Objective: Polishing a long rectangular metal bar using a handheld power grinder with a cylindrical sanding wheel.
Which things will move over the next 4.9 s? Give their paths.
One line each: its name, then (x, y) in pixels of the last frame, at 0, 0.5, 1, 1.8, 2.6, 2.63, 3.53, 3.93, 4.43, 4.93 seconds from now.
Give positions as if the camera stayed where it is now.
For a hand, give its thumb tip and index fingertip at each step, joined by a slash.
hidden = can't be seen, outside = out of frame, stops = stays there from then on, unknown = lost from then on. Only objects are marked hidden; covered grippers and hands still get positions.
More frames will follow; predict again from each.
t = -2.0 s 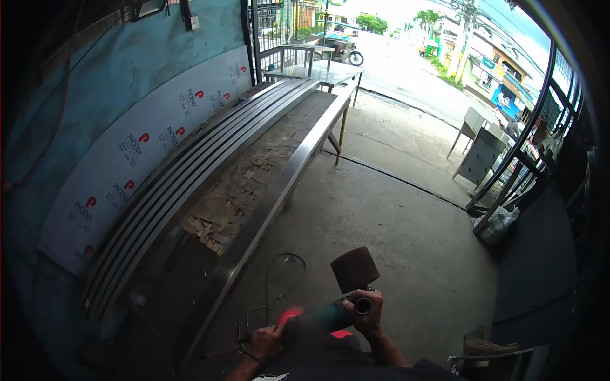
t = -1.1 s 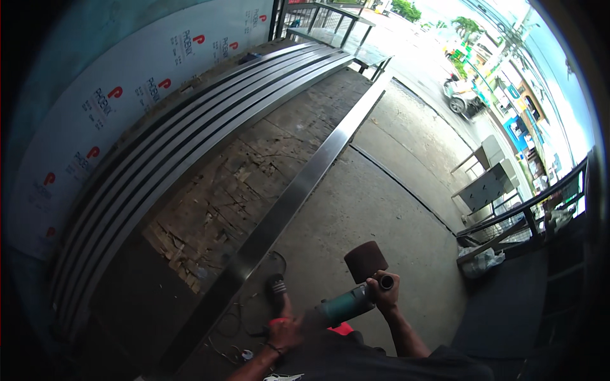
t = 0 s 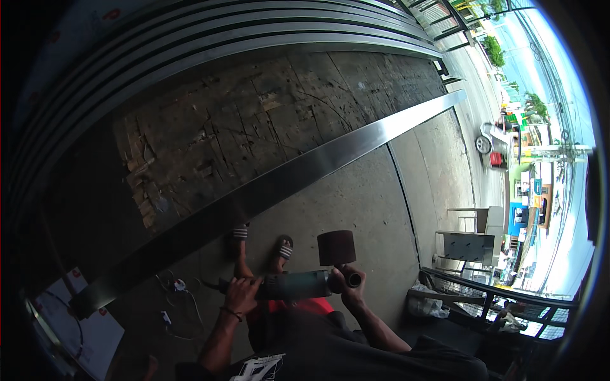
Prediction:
green power grinder with cylindrical sanding wheel: (313, 284) (315, 280) (304, 280) (298, 281) (360, 254) (367, 252) (451, 161) (461, 145) (460, 116) (463, 110)
left hand: (253, 295)/(259, 276) (258, 287)/(262, 268) (254, 287)/(250, 269) (249, 290)/(243, 271) (286, 278)/(287, 251) (293, 276)/(293, 249) (410, 185)/(407, 167) (429, 176)/(425, 163) (439, 141)/(436, 129) (453, 133)/(453, 124)
right hand: (335, 268)/(337, 276) (330, 270)/(332, 275) (329, 268)/(332, 272) (317, 271)/(325, 278) (411, 258)/(409, 263) (418, 255)/(416, 260) (486, 152)/(485, 160) (494, 136)/(493, 141) (483, 105)/(483, 110) (482, 99)/(480, 101)

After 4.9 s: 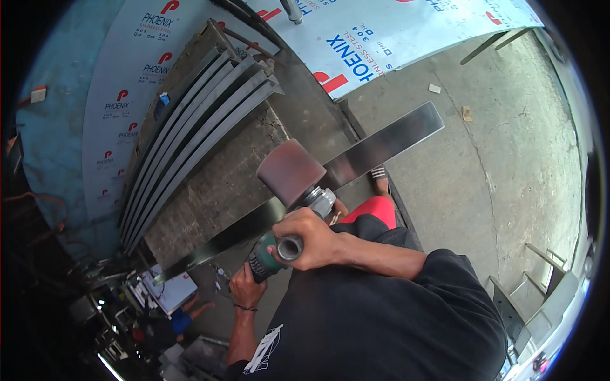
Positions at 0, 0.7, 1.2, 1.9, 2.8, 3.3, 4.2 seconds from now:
green power grinder with cylindrical sanding wheel: (278, 242) (286, 232) (287, 224) (282, 229) (283, 222) (282, 232) (285, 228)
left hand: (259, 271)/(250, 263) (257, 267)/(248, 257) (251, 260)/(242, 246) (247, 267)/(236, 250) (245, 262)/(235, 249) (251, 272)/(241, 259) (246, 268)/(236, 251)
right hand: (271, 244)/(291, 241) (297, 218)/(314, 215) (308, 205)/(324, 204) (306, 211)/(327, 211) (312, 200)/(332, 201) (303, 214)/(324, 213) (315, 204)/(335, 206)

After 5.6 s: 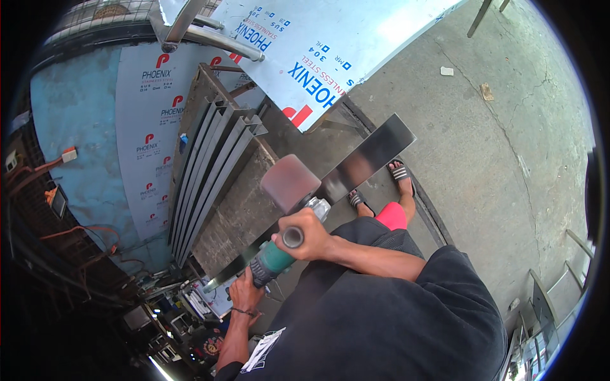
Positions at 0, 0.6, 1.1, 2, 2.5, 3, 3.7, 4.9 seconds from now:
green power grinder with cylindrical sanding wheel: (279, 251) (263, 256) (296, 275) (314, 271) (325, 263) (322, 258) (330, 253) (326, 252)
left hand: (259, 282)/(250, 269) (250, 286)/(240, 275) (278, 300)/(270, 292) (286, 299)/(281, 289) (310, 276)/(305, 266) (305, 265)/(304, 254) (313, 261)/(313, 250) (314, 257)/(315, 246)
right hand: (274, 235)/(292, 236) (253, 253)/(270, 249) (284, 280)/(299, 276) (318, 276)/(332, 277) (329, 275)/(344, 279) (335, 262)/(352, 265) (344, 261)/(359, 257) (331, 259)/(352, 265)

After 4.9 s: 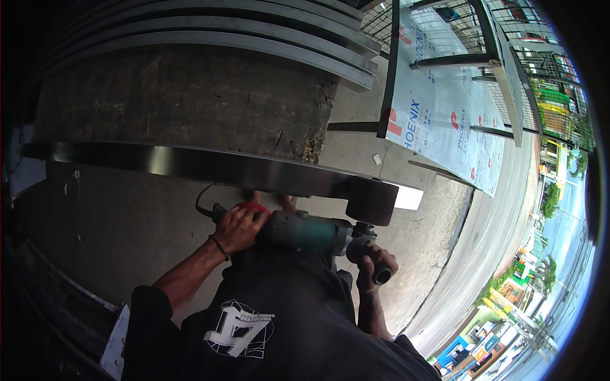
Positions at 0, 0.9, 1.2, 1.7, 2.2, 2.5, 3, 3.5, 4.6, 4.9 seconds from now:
green power grinder with cylindrical sanding wheel: (317, 235) (318, 239) (324, 234) (324, 236) (328, 249) (327, 240) (363, 240) (371, 237) (318, 234) (326, 234)
left hand: (252, 222)/(265, 212) (253, 228)/(264, 215) (254, 224)/(267, 210) (257, 228)/(268, 215) (266, 233)/(275, 224) (258, 229)/(269, 218) (288, 240)/(301, 223) (301, 235)/(314, 220) (255, 219)/(267, 206) (265, 220)/(275, 207)
right hand: (369, 252)/(372, 263) (366, 255)/(371, 260) (371, 248)/(376, 256) (374, 251)/(378, 261) (380, 262)/(383, 270) (370, 257)/(373, 265) (405, 258)/(408, 263) (409, 251)/(411, 255) (364, 255)/(369, 265) (375, 253)/(378, 263)

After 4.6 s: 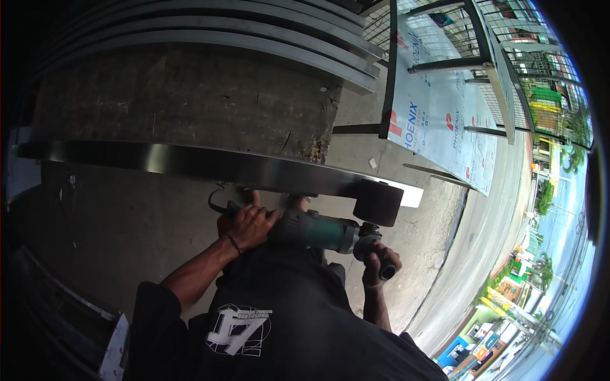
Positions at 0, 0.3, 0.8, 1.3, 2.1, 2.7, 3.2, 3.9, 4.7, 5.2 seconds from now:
green power grinder with cylindrical sanding wheel: (327, 233) (334, 233) (332, 231) (332, 233) (331, 233) (323, 238) (326, 235) (324, 239) (320, 236) (370, 261)
left hand: (262, 221)/(274, 207) (271, 222)/(282, 208) (266, 220)/(275, 209) (267, 221)/(276, 213) (267, 223)/(277, 213) (262, 222)/(273, 213) (261, 221)/(271, 212) (258, 229)/(268, 216) (233, 240)/(243, 225) (294, 262)/(305, 244)
right hand: (374, 251)/(378, 261) (384, 249)/(386, 259) (371, 253)/(381, 245) (375, 250)/(380, 260) (373, 246)/(377, 253) (362, 260)/(373, 252) (368, 255)/(372, 254) (364, 252)/(369, 256) (363, 254)/(377, 262) (411, 268)/(415, 276)

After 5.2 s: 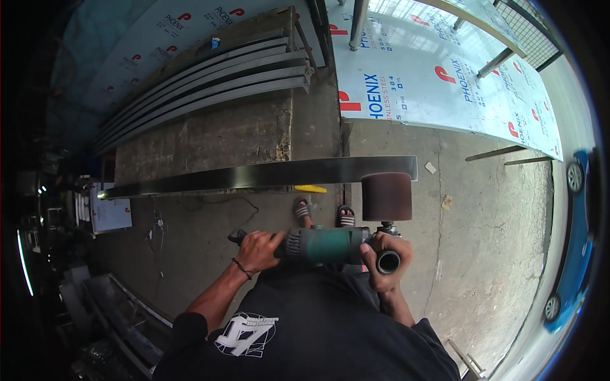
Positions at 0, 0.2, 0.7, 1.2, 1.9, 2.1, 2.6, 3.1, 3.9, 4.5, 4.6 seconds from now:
green power grinder with cylindrical sanding wheel: (334, 244) (336, 249) (266, 262) (178, 263) (137, 226) (132, 211) (137, 197) (142, 205) (139, 210) (146, 203) (147, 198)
left hand: (274, 251)/(279, 233) (278, 254)/(283, 235) (247, 269)/(240, 248) (196, 278)/(184, 268) (150, 251)/(145, 247) (144, 241)/(137, 233) (151, 236)/(146, 227) (146, 245)/(147, 243) (154, 250)/(157, 245) stops
right hand: (363, 243)/(380, 257) (367, 247)/(382, 263) (263, 258)/(286, 271) (153, 255)/(160, 259) (118, 199)/(125, 197) (116, 184)/(123, 182) (115, 179)/(121, 176) (109, 192)/(117, 189) (112, 196)/(118, 193) (124, 185)/(129, 183) (127, 179)/(133, 178)

